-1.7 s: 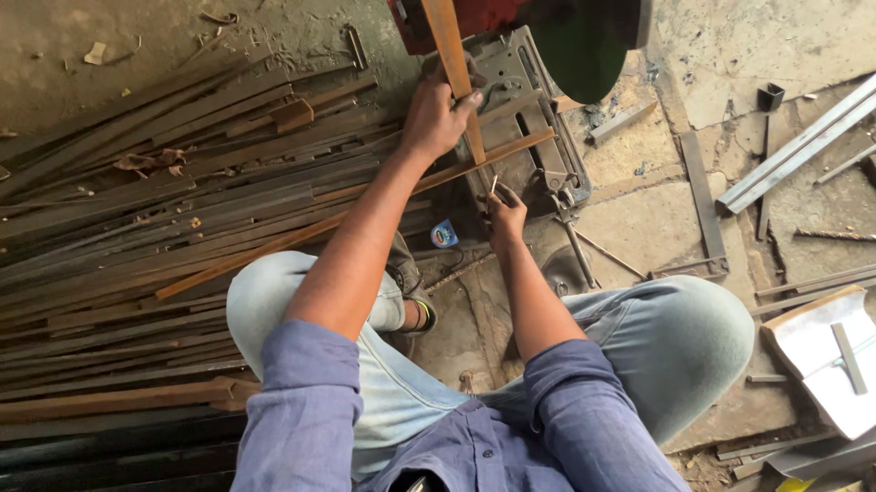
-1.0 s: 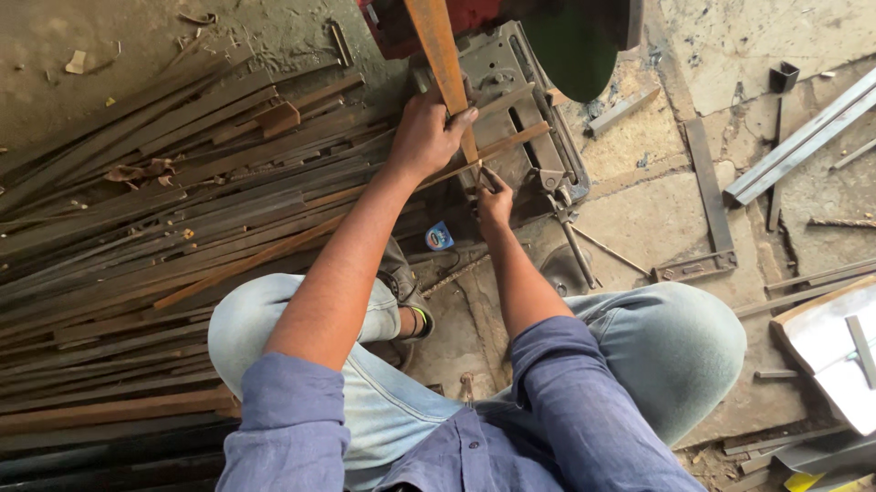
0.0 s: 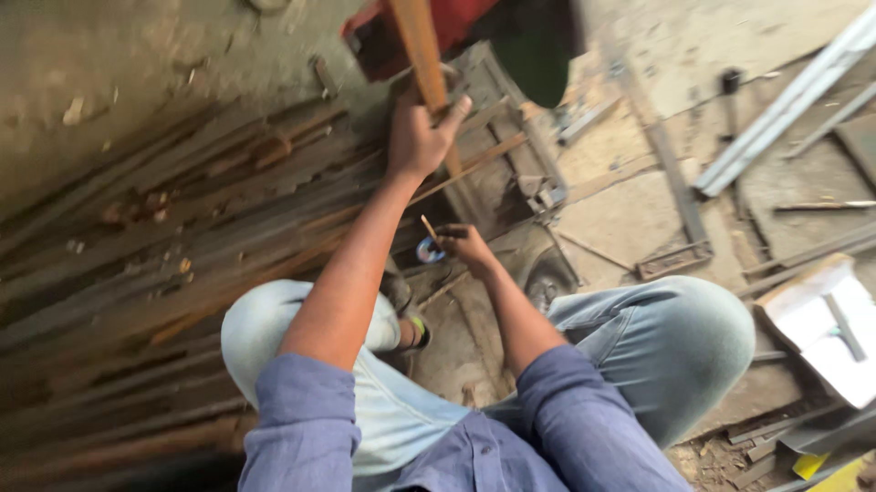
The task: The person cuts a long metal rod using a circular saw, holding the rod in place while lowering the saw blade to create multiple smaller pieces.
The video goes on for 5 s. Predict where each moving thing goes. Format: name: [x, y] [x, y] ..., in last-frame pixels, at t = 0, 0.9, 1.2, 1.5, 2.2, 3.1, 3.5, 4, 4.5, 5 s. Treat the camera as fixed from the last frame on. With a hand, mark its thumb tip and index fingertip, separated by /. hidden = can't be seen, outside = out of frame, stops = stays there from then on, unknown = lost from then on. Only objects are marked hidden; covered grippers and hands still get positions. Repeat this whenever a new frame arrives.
long rusty angle iron: [420, 48] [457, 114] [346, 135] [351, 117] [423, 30] [408, 69] [419, 86] [415, 93] [417, 91] [419, 85]
white chalk stick: [430, 228] [608, 208] [551, 199] [519, 194] hidden hidden [503, 211] [497, 215] [492, 215] [464, 194]
left hand: [467, 102]/[455, 82] [430, 129]/[407, 79] [379, 164]/[367, 143] [378, 127]/[386, 106] [468, 194]/[472, 94] [435, 108]/[394, 46] [440, 108]/[391, 49] [436, 111]/[387, 53] [449, 115]/[403, 53] [449, 117]/[427, 70]
right hand: [439, 239]/[431, 235] [582, 154]/[629, 108] [515, 195]/[515, 139] [520, 190]/[503, 154] [463, 173]/[459, 135] [512, 184]/[512, 185] [492, 220]/[492, 221] [489, 226]/[486, 219] [487, 227]/[482, 219] [466, 209]/[470, 201]

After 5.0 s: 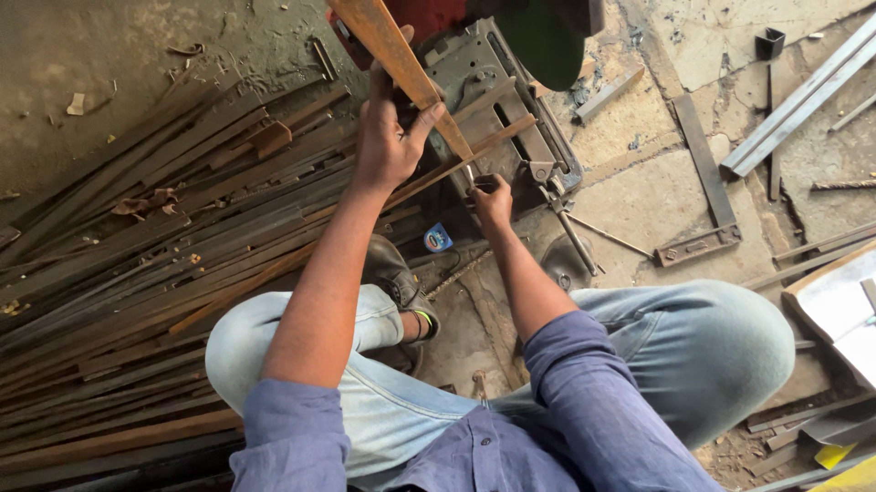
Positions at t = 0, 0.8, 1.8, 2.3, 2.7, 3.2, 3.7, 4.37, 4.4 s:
long rusty angle iron: [404, 68] [404, 65] [382, 68] [224, 172] [273, 235] [331, 233] [355, 226] [373, 228] [373, 227]
white chalk stick: [469, 174] [476, 168] [484, 201] [460, 215] [462, 219] [482, 235] [474, 241] [461, 203] [461, 202]
left hand: [439, 103]/[411, 51] [442, 104]/[410, 40] [442, 101]/[399, 38] [250, 157]/[222, 144] [292, 227]/[266, 221] [358, 216]/[366, 222] [424, 210]/[405, 189] [410, 194]/[403, 205] [411, 196]/[404, 207]
right hand: [472, 189]/[476, 180] [473, 186]/[479, 165] [479, 212]/[479, 200] [441, 216]/[441, 215] [446, 214]/[439, 216] [466, 232]/[458, 231] [459, 238]/[450, 238] [443, 195]/[442, 199] [444, 194]/[443, 199]

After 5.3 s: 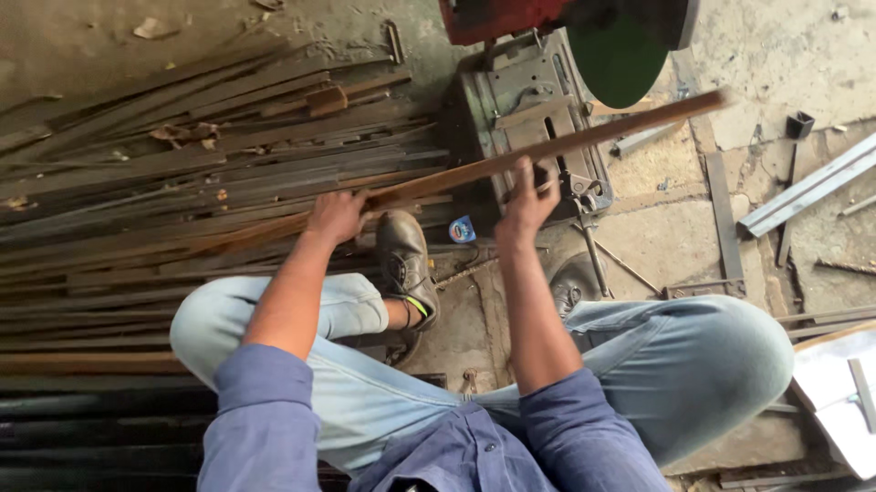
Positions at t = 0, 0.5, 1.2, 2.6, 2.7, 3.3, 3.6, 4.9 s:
long rusty angle iron: [376, 200] [345, 77] [441, 57] [447, 59] [450, 61] [441, 63] [446, 60] outside
white chalk stick: [543, 186] [618, 74] [537, 212] [491, 187] [490, 186] [488, 185] [490, 179] [595, 185]
left hand: [370, 217]/[367, 190] [380, 97]/[361, 83] [461, 27]/[444, 18] [485, 130]/[477, 119] [488, 130]/[480, 118] [487, 134]/[482, 121] [491, 140]/[490, 125] [476, 58]/[499, 54]
right hand: [526, 157]/[529, 164] [555, 44]/[569, 24] [518, 209]/[517, 208] [484, 196]/[492, 186] [484, 194]/[491, 187] [482, 194]/[490, 181] [482, 193]/[492, 178] [576, 172]/[570, 177]

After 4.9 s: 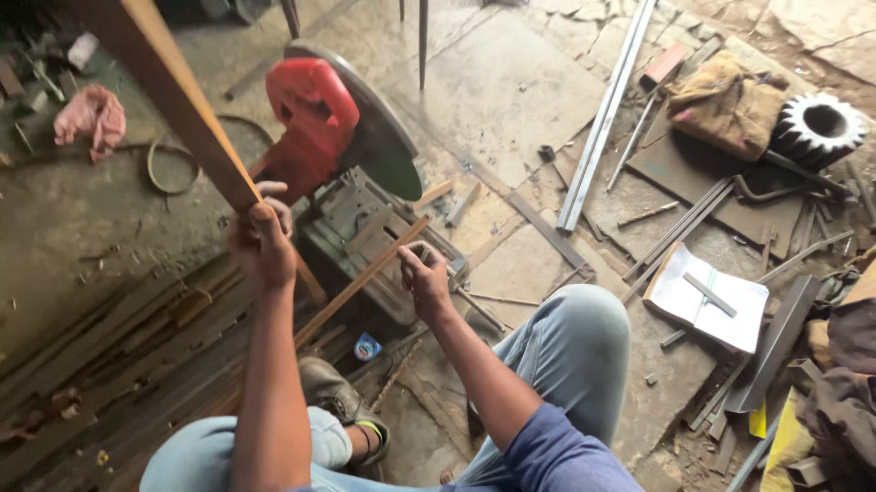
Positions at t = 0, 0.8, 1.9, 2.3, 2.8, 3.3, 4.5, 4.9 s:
long rusty angle iron: [219, 157] [234, 251] [256, 210] [158, 186] [169, 180] [161, 160] [291, 204] [306, 203]
white chalk stick: [422, 253] hidden hidden [409, 296] [408, 295] [405, 298] [380, 280] [374, 279]
left hand: [259, 206]/[284, 198] [225, 249]/[225, 228] [298, 217]/[277, 213] [309, 228]/[289, 241] [314, 230]/[298, 244] [324, 231]/[303, 252] [341, 232]/[301, 215] [345, 228]/[312, 213]
right hand: [402, 250]/[402, 256] [390, 241]/[388, 209] [408, 256]/[406, 251] [400, 302]/[403, 304] [398, 301]/[400, 300] [401, 306]/[396, 301] [380, 293]/[383, 275] [376, 293]/[379, 276]

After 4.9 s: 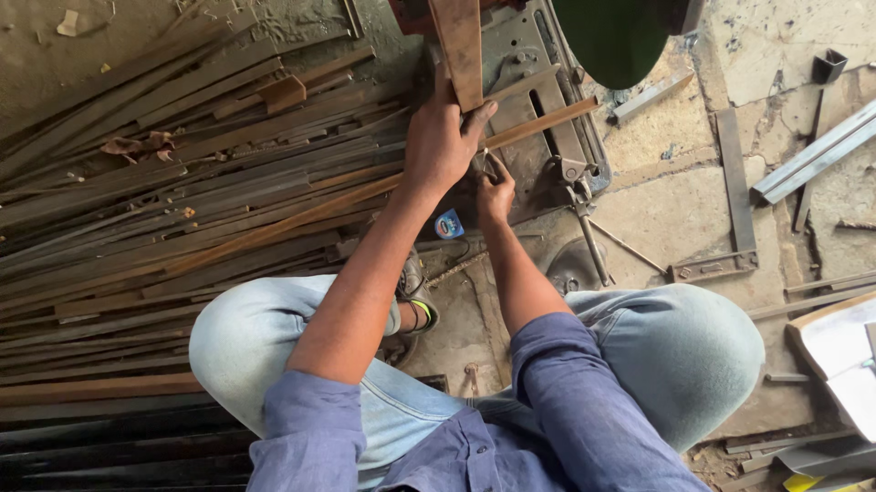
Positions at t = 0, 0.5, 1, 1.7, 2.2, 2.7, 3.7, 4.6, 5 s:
long rusty angle iron: [460, 48] [454, 47] [435, 48] outside outside [287, 8] [150, 214] [27, 282] [51, 279]
shorter rusty angle iron: [383, 186] [383, 186] [383, 186] [383, 186] [383, 186] [383, 186] [383, 186] [297, 231] [257, 245]
white chalk stick: [485, 157] [484, 159] [453, 211] hidden hidden [548, 162] [499, 196] [493, 211] [493, 211]
left hand: [494, 104]/[462, 64] [493, 109]/[458, 64] [487, 99]/[461, 75] [437, 1]/outside [471, 2]/outside [369, 46]/[326, 15] [136, 210]/[107, 209] outside outside
right hand: [480, 175]/[491, 155] [474, 176]/[483, 160] [457, 223]/[457, 211] [695, 197]/[695, 173] outside [548, 177]/[546, 167] [506, 207]/[506, 185] [391, 202]/[381, 191] [339, 206]/[333, 199]

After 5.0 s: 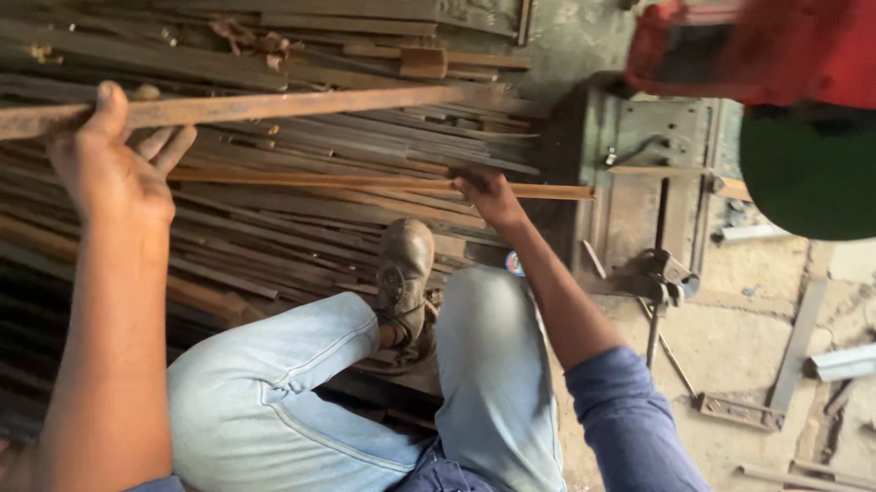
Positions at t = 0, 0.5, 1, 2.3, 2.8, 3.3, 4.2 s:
long rusty angle iron: [164, 112] [223, 129] [248, 126] [446, 177] [442, 163] [446, 164] [457, 162]
red chop saw with green blade: [794, 61] [794, 61] [794, 61] [794, 61] [794, 61] [802, 109] [814, 178]
left hand: [110, 88]/[106, 89] [178, 120]/[166, 101] [218, 120]/[196, 95] [468, 183]/[447, 170] [478, 175]/[455, 162] [488, 172]/[464, 161] [489, 172]/[466, 155]
right hand: [456, 181]/[450, 168] [499, 168]/[474, 173] [526, 192]/[510, 175] [572, 205]/[559, 209] outside unknown

